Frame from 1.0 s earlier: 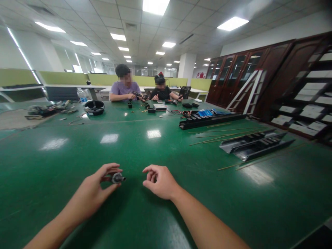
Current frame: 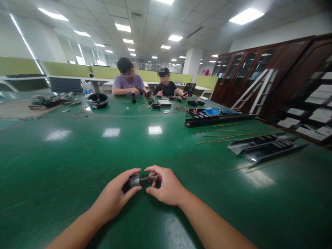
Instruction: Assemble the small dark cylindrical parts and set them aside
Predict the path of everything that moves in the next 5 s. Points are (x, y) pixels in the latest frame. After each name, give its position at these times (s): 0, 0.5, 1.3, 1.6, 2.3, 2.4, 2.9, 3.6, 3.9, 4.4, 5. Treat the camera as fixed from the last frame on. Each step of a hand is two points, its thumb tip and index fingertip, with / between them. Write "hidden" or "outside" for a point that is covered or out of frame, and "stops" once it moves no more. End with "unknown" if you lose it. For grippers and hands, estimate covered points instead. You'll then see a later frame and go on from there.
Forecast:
left hand: (138, 187)/(139, 171) (139, 189)/(141, 176) (135, 184)/(136, 175) (137, 187)/(138, 178) (134, 185)/(125, 193) (133, 183)/(125, 189) (138, 185)/(134, 181) (139, 191)/(140, 183) (140, 191)/(140, 183) (139, 190)/(140, 182) (140, 191)/(143, 180)
right hand: (148, 191)/(144, 173) (149, 191)/(146, 178) (147, 192)/(144, 176) (147, 192)/(144, 174) (148, 197)/(144, 195) (147, 199)/(140, 194) (145, 192)/(151, 187) (146, 189)/(144, 184) (146, 189)/(145, 185) stops

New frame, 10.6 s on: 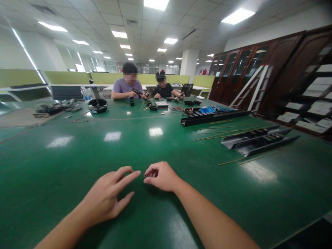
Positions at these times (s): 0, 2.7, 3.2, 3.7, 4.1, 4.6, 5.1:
dark cylindrical part with metal shaft: hidden hidden hidden (91, 172) (134, 176) (133, 178) (131, 175)
right hand: (145, 182)/(145, 179) (145, 184)/(145, 184) (145, 184)/(145, 183) (144, 184)/(142, 179) (145, 181)/(142, 167) (144, 183)/(140, 172) (144, 184)/(141, 172)

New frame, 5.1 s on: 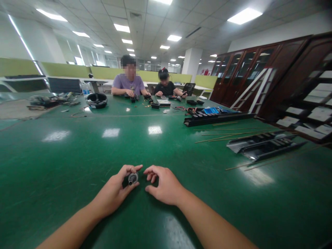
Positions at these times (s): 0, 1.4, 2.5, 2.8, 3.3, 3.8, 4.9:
dark cylindrical part with metal shaft: (133, 178) (138, 183) (137, 190) (135, 188) (136, 187) (135, 186) (134, 184)
left hand: (137, 181)/(136, 174) (136, 188)/(143, 178) (137, 194)/(139, 188) (136, 192)/(139, 187) (135, 190)/(138, 186) stops
right hand: (147, 189)/(144, 176) (144, 193)/(140, 179) (143, 190)/(141, 188) (144, 189)/(142, 187) (144, 188)/(143, 186) (145, 187)/(143, 185) (147, 186)/(146, 183)

